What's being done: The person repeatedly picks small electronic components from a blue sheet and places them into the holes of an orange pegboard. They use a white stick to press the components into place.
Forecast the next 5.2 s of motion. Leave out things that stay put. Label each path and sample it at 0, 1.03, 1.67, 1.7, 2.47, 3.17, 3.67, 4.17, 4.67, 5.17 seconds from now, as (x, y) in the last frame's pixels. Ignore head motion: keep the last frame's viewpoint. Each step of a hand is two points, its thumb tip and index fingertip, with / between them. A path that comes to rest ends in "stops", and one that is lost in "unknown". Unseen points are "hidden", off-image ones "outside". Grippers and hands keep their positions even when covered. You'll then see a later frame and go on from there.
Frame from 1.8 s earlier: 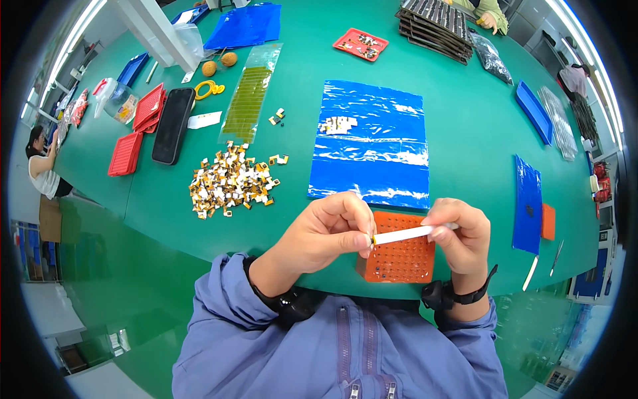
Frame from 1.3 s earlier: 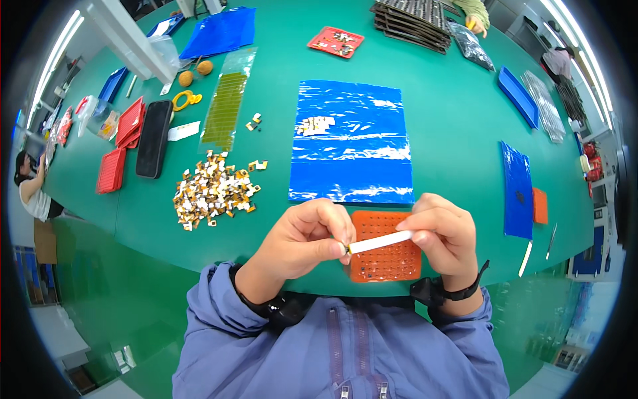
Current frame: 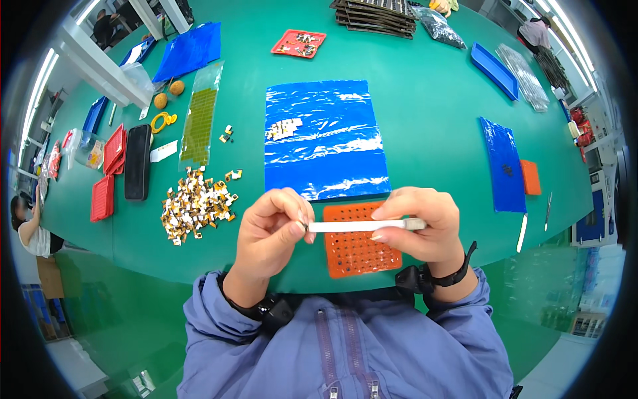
white stick: (366, 225) (420, 207) (411, 177) (410, 178) (391, 186) (377, 199) (377, 203) (375, 209) (373, 212) (372, 214)
small gold and white component: hidden hidden (280, 124) (279, 124) (326, 197) (323, 215) (324, 216) (325, 220) (327, 225) (327, 226)
left hand: (299, 225)/(296, 222) (253, 190)/(249, 189) (286, 131)/(280, 126) (285, 132)/(280, 126) (314, 198)/(309, 193) (315, 210)/(311, 206) (317, 211)/(313, 207) (318, 215)/(316, 213) (318, 218)/(318, 216) (319, 221)/(319, 219)
right hand: (374, 234)/(377, 220) (412, 204)/(421, 200) (414, 163)/(412, 161) (412, 164)/(411, 162) (403, 190)/(405, 179) (393, 201)/(391, 190) (392, 201)/(391, 194) (389, 208)/(390, 198) (387, 215)/(390, 201) (390, 210)/(389, 206)

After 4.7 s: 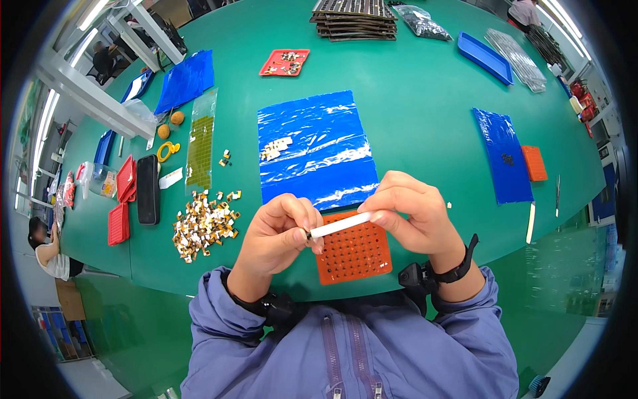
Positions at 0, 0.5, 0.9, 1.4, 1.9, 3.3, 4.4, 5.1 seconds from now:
white stick: (354, 220) (354, 222) (358, 218) (347, 265) (360, 243) (379, 187) (347, 214) (357, 217)
small gold and white component: (308, 235) (308, 237) (305, 223) (327, 206) (316, 196) hidden hidden hidden
small gold and white component: hidden hidden hidden hidden hidden (298, 189) (298, 227) (298, 231)
left hand: (298, 230)/(300, 228) (299, 233)/(301, 231) (300, 220)/(297, 220) (324, 209)/(320, 205) (311, 200)/(307, 197) (293, 184)/(289, 180) (297, 221)/(287, 216) (293, 226)/(289, 223)
right hand: (368, 221)/(370, 208) (371, 217)/(370, 213) (370, 219)/(367, 209) (334, 279)/(348, 264) (345, 258)/(358, 239) (394, 192)/(390, 179) (370, 217)/(367, 205) (369, 222)/(365, 207)

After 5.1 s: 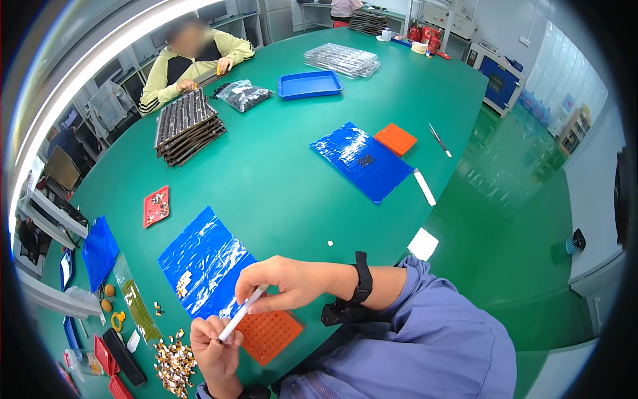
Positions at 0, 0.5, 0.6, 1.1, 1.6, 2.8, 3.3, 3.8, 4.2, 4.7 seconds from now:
white stick: (243, 311) (243, 313) (244, 314) (256, 309) (255, 309) (227, 292) (229, 297) (231, 300) (228, 299) (213, 259)
orange pegboard tray: (267, 331) (267, 331) (267, 331) (267, 331) (267, 331) (267, 331) (263, 329) (265, 328) (266, 326) (267, 280)
left hand: (212, 339)/(212, 337) (216, 337)/(215, 335) (217, 337)/(216, 336) (225, 337)/(224, 336) (226, 337)/(223, 336) (193, 357)/(177, 344) (281, 358)/(222, 318) stops
right hand: (253, 310)/(245, 302) (256, 308)/(252, 300) (256, 305)/(253, 299) (265, 304)/(259, 300) (264, 306)/(259, 301) (282, 342)/(241, 297) (293, 347)/(241, 303) (290, 348)/(244, 305) (290, 349)/(241, 306) (291, 296)/(240, 267)

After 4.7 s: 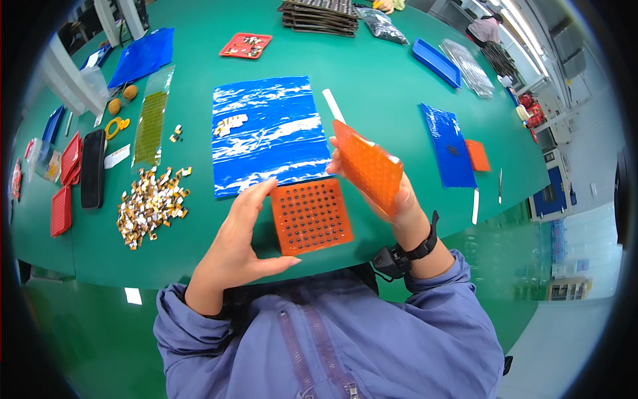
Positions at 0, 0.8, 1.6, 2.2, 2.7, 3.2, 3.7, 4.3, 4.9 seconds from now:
white stick: (336, 110) hidden (508, 122) (360, 137) (370, 154) (343, 169) (338, 171) (326, 185) (326, 191)
orange pegboard tray: (368, 170) (486, 141) (479, 153) stops
small gold and white component: hidden hidden hidden hidden (224, 127) (249, 160) (279, 193) (282, 203) (281, 205)
left hand: (292, 260)/(273, 181) (277, 265)/(236, 176) (263, 233)/(239, 181) (219, 141)/(216, 135) (225, 133)/(220, 127) (248, 164)/(245, 159) (270, 189)/(263, 185) (278, 199)/(269, 197) (280, 204)/(273, 200)
right hand: (409, 195)/(340, 140) (501, 140)/(483, 130) (485, 127)/(500, 122) (372, 122)/(363, 127) (369, 141)/(370, 149) (331, 169)/(350, 173) (357, 173)/(353, 162) (344, 179)/(340, 172) (343, 189)/(343, 180)

